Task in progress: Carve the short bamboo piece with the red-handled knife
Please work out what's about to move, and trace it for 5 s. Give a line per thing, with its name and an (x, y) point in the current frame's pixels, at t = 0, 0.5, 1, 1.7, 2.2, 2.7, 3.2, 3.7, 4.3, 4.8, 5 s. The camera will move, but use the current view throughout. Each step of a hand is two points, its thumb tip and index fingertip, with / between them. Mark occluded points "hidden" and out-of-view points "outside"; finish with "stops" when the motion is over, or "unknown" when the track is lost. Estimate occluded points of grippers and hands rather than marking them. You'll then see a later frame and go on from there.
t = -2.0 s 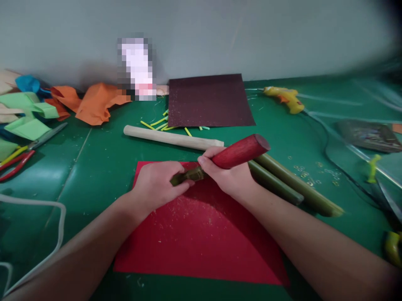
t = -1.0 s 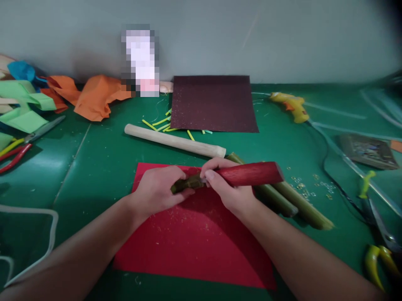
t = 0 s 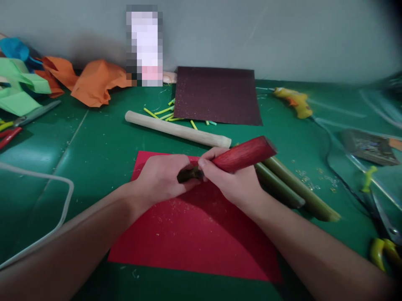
red-handled carving knife: (239, 156) (252, 147) (249, 149) (249, 152) (250, 151) (250, 151) (258, 149) (258, 150) (248, 154) stops
right hand: (198, 162)/(201, 169) (212, 156)/(216, 164) (207, 156)/(213, 164) (212, 160)/(216, 170) (212, 160)/(217, 171) (212, 159)/(217, 170) (214, 155)/(218, 167) (212, 156)/(217, 166) (209, 160)/(215, 171) (209, 162)/(215, 174) (209, 158)/(215, 169)

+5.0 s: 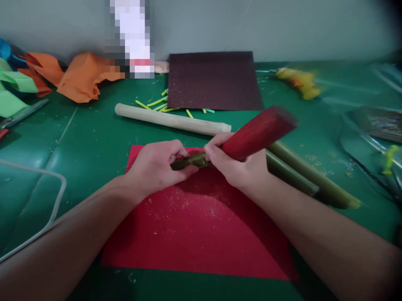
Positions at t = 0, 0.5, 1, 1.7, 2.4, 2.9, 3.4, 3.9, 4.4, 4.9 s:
red-handled carving knife: (255, 135) (255, 137) (262, 129) (256, 132) (252, 136) (258, 131) (265, 130) (271, 127) (265, 131) (265, 133)
right hand: (207, 146)/(214, 157) (206, 150)/(215, 163) (211, 143)/(218, 157) (207, 147)/(218, 160) (206, 150)/(219, 161) (208, 146)/(219, 158) (211, 142)/(221, 156) (214, 138)/(221, 152) (209, 143)/(217, 154) (209, 143)/(218, 155)

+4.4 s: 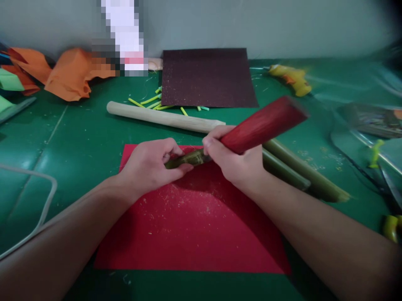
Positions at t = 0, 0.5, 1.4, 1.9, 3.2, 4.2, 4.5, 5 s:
red-handled carving knife: (258, 127) (257, 129) (255, 124) (258, 124) (257, 123) (252, 128) (244, 132) (244, 132)
right hand: (203, 140)/(211, 151) (202, 140)/(211, 153) (203, 140)/(211, 152) (205, 139)/(212, 151) (204, 140)/(213, 152) (199, 138)/(204, 150) (192, 143)/(201, 155) (194, 142)/(202, 152)

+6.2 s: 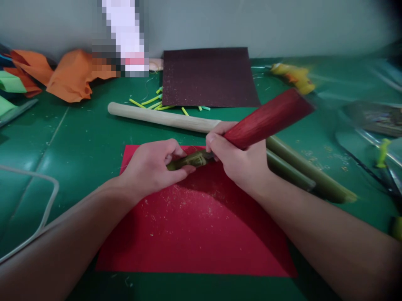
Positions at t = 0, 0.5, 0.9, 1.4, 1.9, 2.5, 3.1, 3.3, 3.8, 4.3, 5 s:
red-handled carving knife: (263, 122) (258, 125) (259, 123) (251, 127) (251, 134) (254, 133) (257, 132) (252, 134) (251, 137) (251, 136) (257, 131)
right hand: (208, 137)/(219, 153) (204, 141)/(218, 154) (207, 141)/(218, 154) (204, 141)/(210, 153) (203, 149)/(213, 161) (204, 147)/(213, 160) (203, 145)/(214, 160) (202, 147)/(211, 159) (201, 149)/(210, 162) (200, 149)/(211, 161) (203, 143)/(213, 157)

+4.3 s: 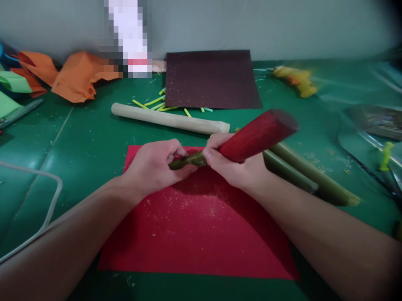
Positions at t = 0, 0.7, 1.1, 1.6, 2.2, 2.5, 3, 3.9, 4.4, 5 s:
red-handled carving knife: (253, 138) (260, 133) (258, 134) (260, 131) (263, 132) (266, 132) (256, 136) (273, 129) (257, 136) (256, 137)
right hand: (202, 150)/(213, 162) (205, 144)/(215, 158) (205, 148)/(216, 161) (207, 146)/(216, 160) (209, 145)/(218, 159) (209, 141)/(217, 154) (205, 147)/(213, 161) (212, 138)/(217, 151) (205, 148)/(214, 161) (204, 149)/(216, 162)

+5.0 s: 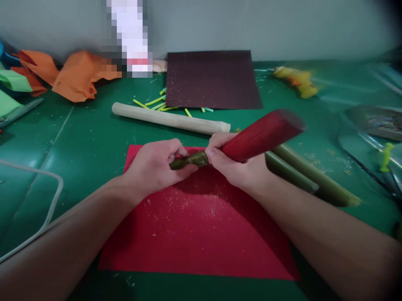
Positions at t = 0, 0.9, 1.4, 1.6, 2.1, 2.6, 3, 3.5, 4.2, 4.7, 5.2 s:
red-handled carving knife: (258, 137) (267, 131) (259, 135) (275, 129) (263, 134) (278, 127) (254, 135) (260, 136) (249, 148) (249, 145) (247, 142)
short green bamboo piece: (188, 161) (189, 160) (189, 160) (189, 161) (189, 161) (190, 161) (190, 159) (189, 165) (186, 169) stops
left hand: (196, 165)/(182, 161) (196, 166)/(182, 161) (196, 166)/(183, 160) (196, 166)/(183, 161) (196, 166)/(184, 160) (198, 165)/(184, 161) (198, 164)/(184, 159) (192, 152)/(181, 159) (189, 136)/(193, 150) (186, 134)/(192, 153) (189, 138)/(188, 158)
right hand: (205, 149)/(217, 162) (211, 138)/(217, 150) (206, 146)/(216, 161) (213, 133)/(216, 147) (208, 147)/(219, 162) (215, 133)/(219, 150) (204, 144)/(216, 160) (203, 140)/(211, 155) (193, 153)/(203, 164) (199, 150)/(204, 162) (204, 155)/(212, 167)

